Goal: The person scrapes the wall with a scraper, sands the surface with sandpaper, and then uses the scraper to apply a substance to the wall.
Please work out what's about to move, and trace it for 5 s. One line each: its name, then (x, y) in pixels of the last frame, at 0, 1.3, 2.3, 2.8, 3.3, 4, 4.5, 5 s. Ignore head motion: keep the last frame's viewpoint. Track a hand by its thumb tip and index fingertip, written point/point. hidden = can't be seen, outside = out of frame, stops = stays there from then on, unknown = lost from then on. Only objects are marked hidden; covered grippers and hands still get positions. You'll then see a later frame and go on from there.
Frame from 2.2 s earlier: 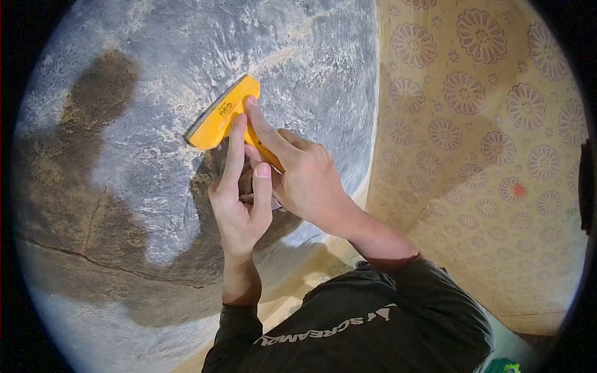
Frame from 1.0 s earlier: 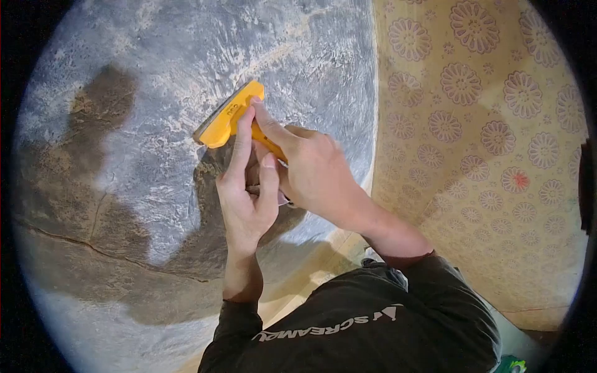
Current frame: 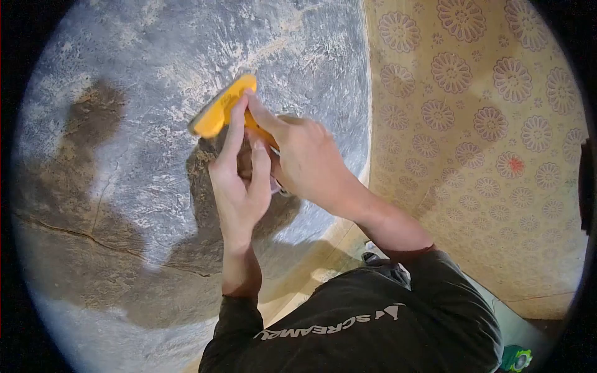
yellow scraper: (231, 112) (242, 100) (230, 114) (229, 140) (238, 149) (243, 140) (245, 154) (251, 148)
folded piece of sandpaper: (274, 184) (286, 176) (271, 188) (274, 207) (283, 210) (288, 203) (288, 210) (295, 202)
left hand: (257, 140)/(244, 96) (266, 132)/(252, 92) (254, 150)/(236, 105) (254, 168)/(239, 120) (262, 173)/(247, 129) (267, 168)/(255, 126) (268, 176)/(250, 137) (274, 173)/(259, 133)
right hand: (256, 140)/(255, 92) (267, 130)/(265, 85) (253, 147)/(251, 98) (255, 169)/(250, 125) (264, 175)/(256, 136) (267, 172)/(261, 132) (270, 181)/(261, 144) (274, 175)/(265, 137)

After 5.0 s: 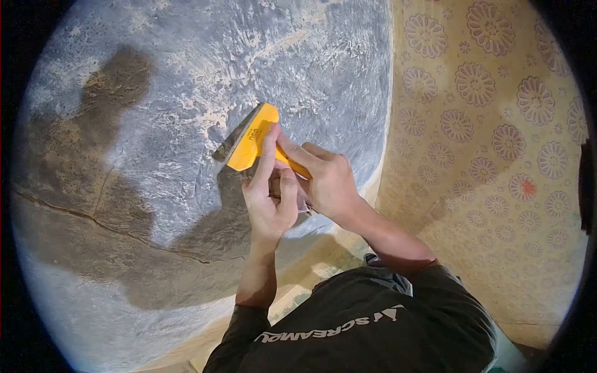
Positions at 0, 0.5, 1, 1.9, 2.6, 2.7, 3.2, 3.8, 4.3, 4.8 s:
yellow scraper: (261, 142) (253, 129) (255, 125) (252, 130) (244, 119) (248, 131) (242, 122) (242, 131) (238, 128) (237, 115)
folded piece of sandpaper: (301, 202) (296, 191) (296, 187) (294, 196) (282, 191) (287, 203) (276, 198) (273, 205) (270, 206) (269, 195)
left hand: (283, 170)/(271, 127) (274, 155)/(261, 111) (276, 149)/(262, 107) (271, 157)/(262, 112) (262, 148)/(253, 106) (265, 160)/(259, 117) (258, 154)/(257, 113) (256, 160)/(257, 120) (253, 162)/(252, 117) (250, 154)/(250, 108)
right hand: (283, 172)/(277, 132) (278, 159)/(271, 118) (281, 157)/(275, 115) (275, 165)/(270, 117) (270, 158)/(266, 115) (271, 164)/(268, 119) (266, 159)/(265, 115) (261, 160)/(264, 117) (257, 159)/(261, 114) (258, 149)/(261, 107)

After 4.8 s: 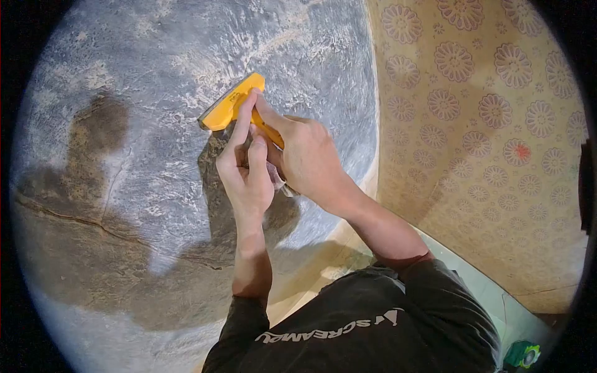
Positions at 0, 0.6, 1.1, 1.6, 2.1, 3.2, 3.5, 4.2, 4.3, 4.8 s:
yellow scraper: (240, 108) (278, 57) (283, 65) (287, 71) (290, 73) (314, 63) (311, 58) (304, 57) stops
folded piece of sandpaper: (277, 179) (313, 129) (319, 126) (323, 130) (330, 131) (353, 105) (346, 85) (353, 80) stops
left hand: (256, 141)/(252, 100) (301, 85)/(290, 57) (303, 87)/(297, 54) (305, 89)/(303, 54) (311, 94)/(306, 57) (345, 76)/(313, 43) (340, 67)/(308, 39) (329, 62)/(295, 39) stops
right hand: (262, 138)/(261, 99) (300, 84)/(298, 57) (306, 92)/(301, 59) (310, 95)/(304, 64) (313, 95)/(307, 66) (335, 77)/(326, 56) (337, 70)/(322, 39) (333, 66)/(311, 50) stops

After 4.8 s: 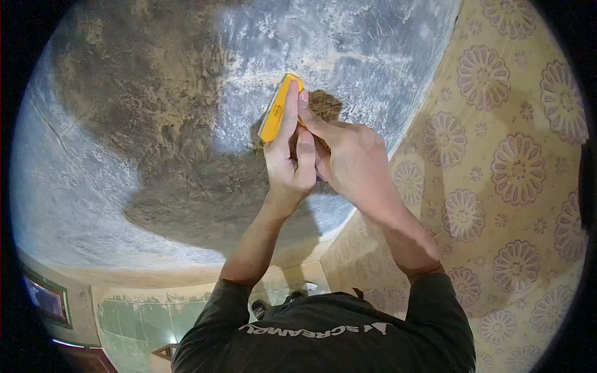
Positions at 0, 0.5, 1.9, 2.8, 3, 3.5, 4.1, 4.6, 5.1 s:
yellow scraper: (284, 112) (289, 112) (285, 118) (289, 115) (281, 113) (286, 115) (295, 117) (282, 117) (267, 113)
folded piece of sandpaper: (317, 172) (326, 173) (323, 179) (326, 174) (322, 172) (325, 174) (333, 180) (318, 179) (300, 178)
left hand: (308, 134)/(293, 86) (310, 140)/(295, 94) (302, 143)/(289, 93) (302, 140)/(284, 87) (301, 144)/(286, 92) (301, 146)/(287, 100) (313, 146)/(298, 96) (297, 147)/(299, 115) (277, 149)/(265, 98)
right hand: (315, 141)/(302, 108) (323, 139)/(309, 110) (311, 137)/(300, 111) (318, 135)/(308, 109) (309, 135)/(303, 113) (307, 134)/(301, 112) (317, 134)/(312, 113) (307, 133)/(303, 112) (289, 132)/(286, 112)

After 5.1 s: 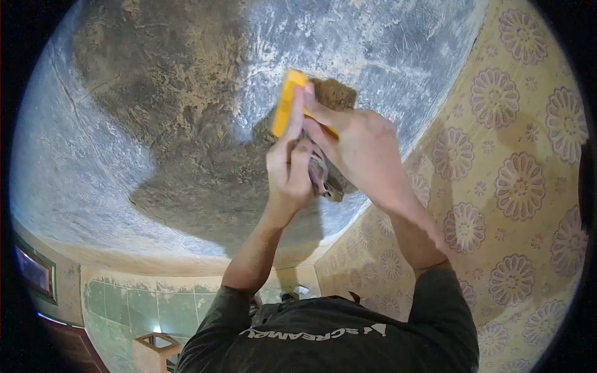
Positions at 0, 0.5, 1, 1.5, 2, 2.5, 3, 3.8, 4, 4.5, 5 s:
yellow scraper: (294, 107) (317, 104) (303, 108) (319, 107) (279, 100) (289, 103) (301, 106) (300, 114) (311, 117) (293, 110) (258, 98)
folded piece of sandpaper: (319, 173) (337, 184) (321, 186) (333, 188) (311, 179) (316, 189) (314, 190) (313, 196) (328, 195) (327, 191) (299, 178)
left hand: (300, 143)/(295, 92) (323, 151)/(315, 98) (306, 154)/(301, 101) (318, 156)/(312, 106) (295, 149)/(284, 96) (299, 157)/(293, 102) (297, 156)/(293, 102) (302, 163)/(298, 112) (316, 164)/(308, 111) (312, 159)/(288, 109) (281, 153)/(257, 99)
right hand: (313, 128)/(312, 109) (337, 115)/(332, 95) (314, 120)/(315, 103) (336, 118)/(333, 95) (305, 111)/(306, 94) (305, 111)/(303, 93) (318, 114)/(317, 95) (318, 128)/(315, 110) (331, 132)/(325, 106) (308, 121)/(303, 102) (276, 116)/(271, 85)

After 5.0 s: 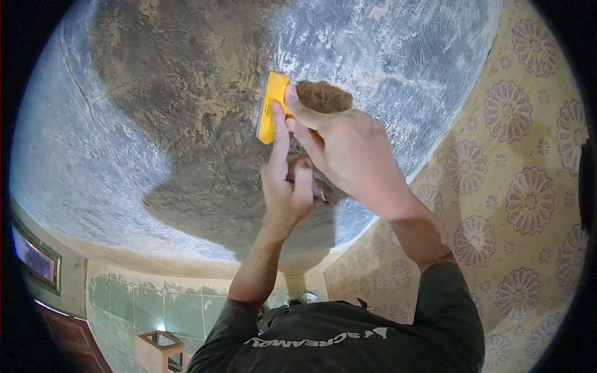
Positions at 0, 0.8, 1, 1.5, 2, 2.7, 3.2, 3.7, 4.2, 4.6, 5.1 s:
yellow scraper: (279, 109) (281, 113) (300, 128) (322, 121) (395, 43) (317, 18) (309, 29) (297, 30) (282, 44) (348, 24) (329, 13)
folded piece of sandpaper: (317, 189) (313, 192) (305, 194) (310, 198) (200, 211) (163, 213) (184, 228) (192, 233) (190, 239) (192, 243) (185, 249)
left hand: (299, 164)/(277, 109) (293, 166)/(276, 110) (293, 174)/(277, 121) (311, 181)/(304, 125) (202, 182)/(217, 142) (143, 180)/(161, 152) (164, 194)/(182, 171) (177, 198)/(194, 178) (175, 204)/(193, 188) (179, 209)/(196, 191) (169, 216)/(187, 197)
right hand: (297, 128)/(291, 96) (304, 132)/(294, 102) (326, 145)/(317, 115) (366, 123)/(363, 136) (482, 34)/(451, 60) outside/(328, 8) outside/(325, 12) outside/(319, 12) outside/(306, 39) outside/(348, 13) outside/(335, 4)

